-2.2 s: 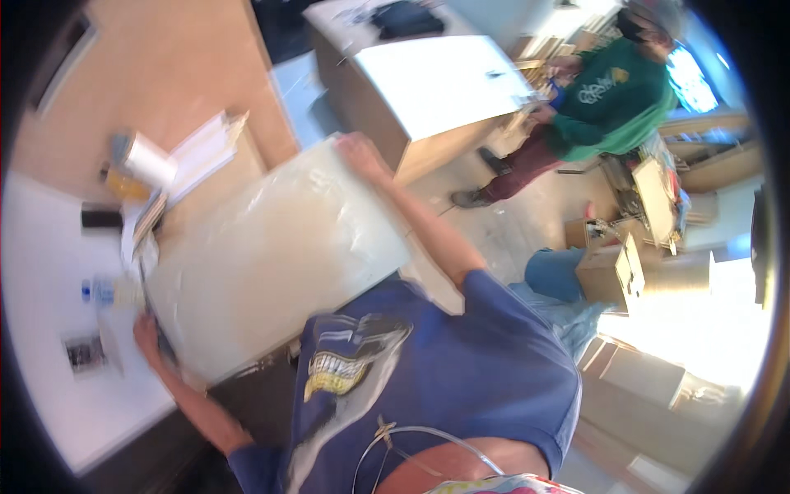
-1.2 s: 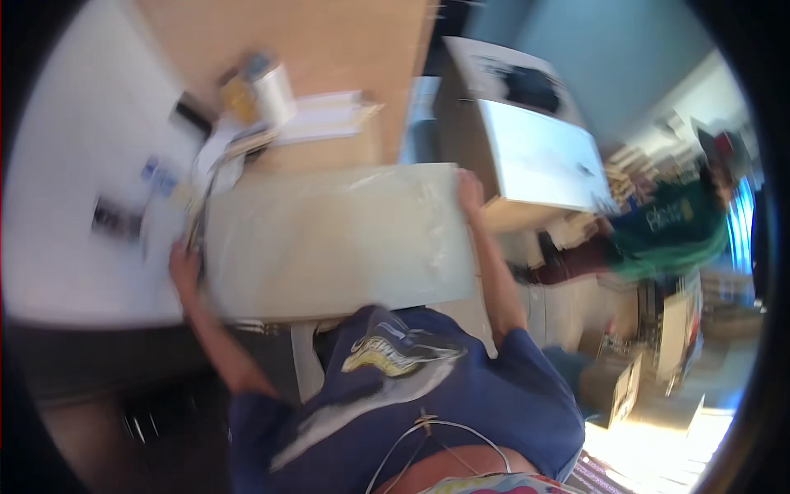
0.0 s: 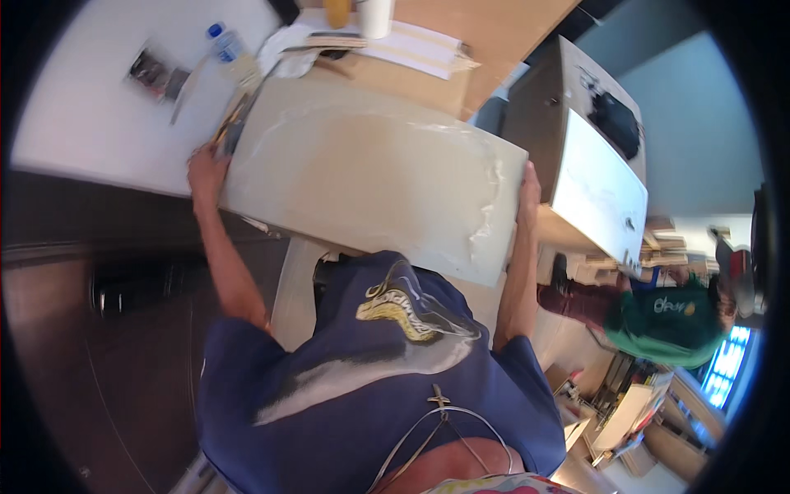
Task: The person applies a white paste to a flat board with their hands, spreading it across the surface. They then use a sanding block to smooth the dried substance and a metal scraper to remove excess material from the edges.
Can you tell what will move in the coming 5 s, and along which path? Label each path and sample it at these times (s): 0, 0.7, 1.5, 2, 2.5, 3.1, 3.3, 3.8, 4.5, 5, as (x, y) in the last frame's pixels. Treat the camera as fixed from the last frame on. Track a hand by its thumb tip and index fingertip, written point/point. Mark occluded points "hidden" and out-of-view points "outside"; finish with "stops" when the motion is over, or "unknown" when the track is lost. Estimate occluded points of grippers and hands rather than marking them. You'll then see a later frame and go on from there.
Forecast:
cream laminated board: (374, 177) (383, 184) (397, 186) (397, 186) (372, 172) (349, 174) (355, 176) (354, 169) (360, 166) (348, 168)
flat metal file with pale handle: (236, 127) (221, 116) (259, 145) (561, 269) (498, 288) (490, 275) (491, 245) (495, 267) (497, 256) (487, 254)
left hand: (223, 155)/(214, 145) (207, 153)/(189, 156) (268, 235)/(273, 226) (513, 294)/(511, 281) (356, 125)/(343, 103) (287, 125)/(262, 110) (292, 122)/(268, 111) (288, 124)/(263, 106) (295, 118)/(270, 99) (281, 125)/(256, 109)
right hand: (527, 164)/(511, 159) (508, 192)/(493, 183) (540, 197)/(534, 184) (598, 261)/(583, 214) (493, 298)/(501, 278) (495, 284)/(489, 267) (494, 260)/(491, 241) (495, 278)/(492, 259) (496, 268)/(494, 250) (490, 265)/(484, 246)

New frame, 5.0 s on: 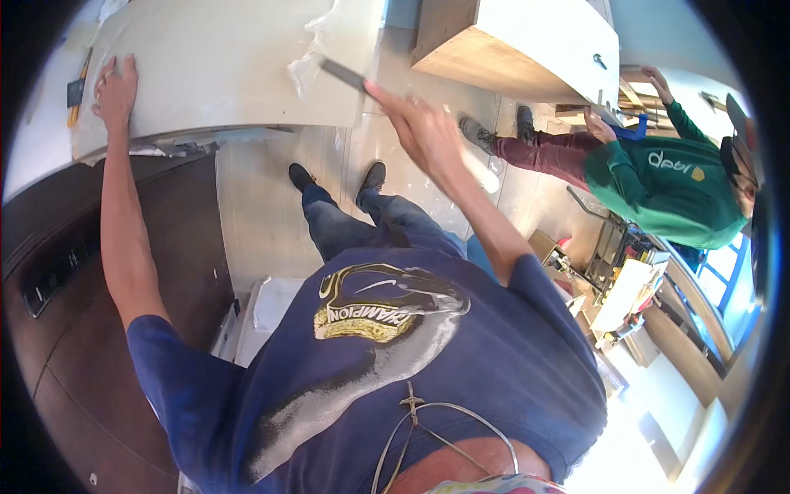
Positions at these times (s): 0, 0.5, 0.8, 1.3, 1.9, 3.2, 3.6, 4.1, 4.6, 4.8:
flat metal file with pale handle: (377, 93) (370, 94) (361, 104) (373, 118) (385, 104) (394, 63) (396, 19) outside stops
left hand: (131, 57)/(111, 58) (134, 50)/(113, 50) (131, 54)/(112, 53) (141, 44)/(121, 48) (137, 51)/(114, 51) stops
right hand: (386, 107)/(368, 83) (386, 114)/(368, 89) (380, 128)/(360, 104) (388, 139)/(370, 112) (396, 123)/(379, 96) (399, 68)/(388, 45) (400, 28)/(388, 7) outside outside outside

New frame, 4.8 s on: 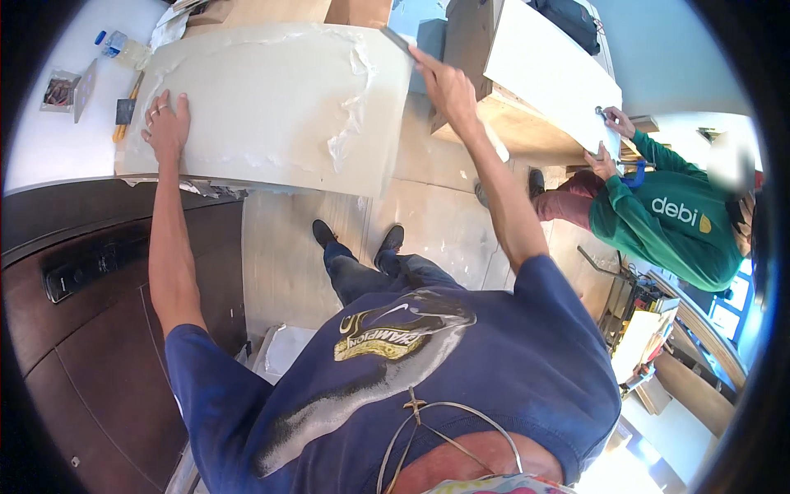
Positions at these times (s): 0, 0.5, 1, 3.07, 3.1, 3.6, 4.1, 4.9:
cream laminated board: (267, 106) (265, 107) (276, 112) (285, 98) stops
flat metal file with pale handle: (418, 58) (418, 48) (442, 94) (440, 60) (440, 61) (437, 84) (416, 98) (417, 104)
left hand: (183, 97)/(164, 92) (184, 98)/(164, 92) (187, 101)/(170, 92) (335, 24)/(323, 25) stops
right hand: (420, 67)/(413, 51) (418, 52)/(412, 34) (448, 78)/(432, 90) (427, 50)/(435, 64) (425, 55)/(433, 70) (431, 86)/(433, 99) (416, 97)/(421, 109) (413, 98)/(422, 109)

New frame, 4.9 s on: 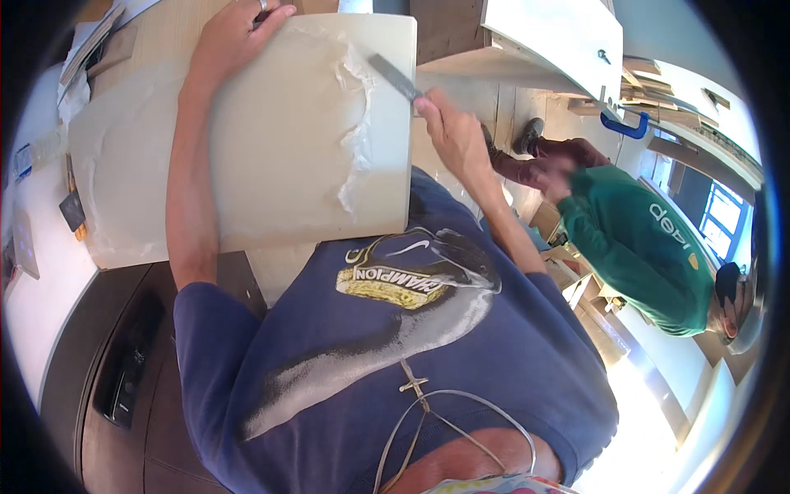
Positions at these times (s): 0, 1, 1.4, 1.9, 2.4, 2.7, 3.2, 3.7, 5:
cream laminated board: (252, 138) (252, 138) (255, 136) (255, 132) (253, 138) (251, 139) (252, 137) (249, 137) (255, 123)
flat metal file with pale handle: (418, 100) (438, 92) (417, 128) (410, 134) (406, 96) (405, 78) (414, 97) (417, 182) (412, 196)
left hand: (282, 17)/(263, 21) (274, 17)/(249, 26) (275, 17)/(251, 25) (275, 18)/(255, 23) (276, 16)/(256, 21) (275, 16)/(256, 20) (280, 18)/(262, 21) (279, 10)/(262, 14) outside
right hand: (415, 97)/(423, 101) (425, 99)/(433, 107) (418, 134)/(426, 136) (411, 140)/(418, 146) (408, 102)/(416, 109) (404, 83)/(414, 92) (411, 102)/(419, 109) (425, 188)/(426, 197) (417, 198)/(418, 200)

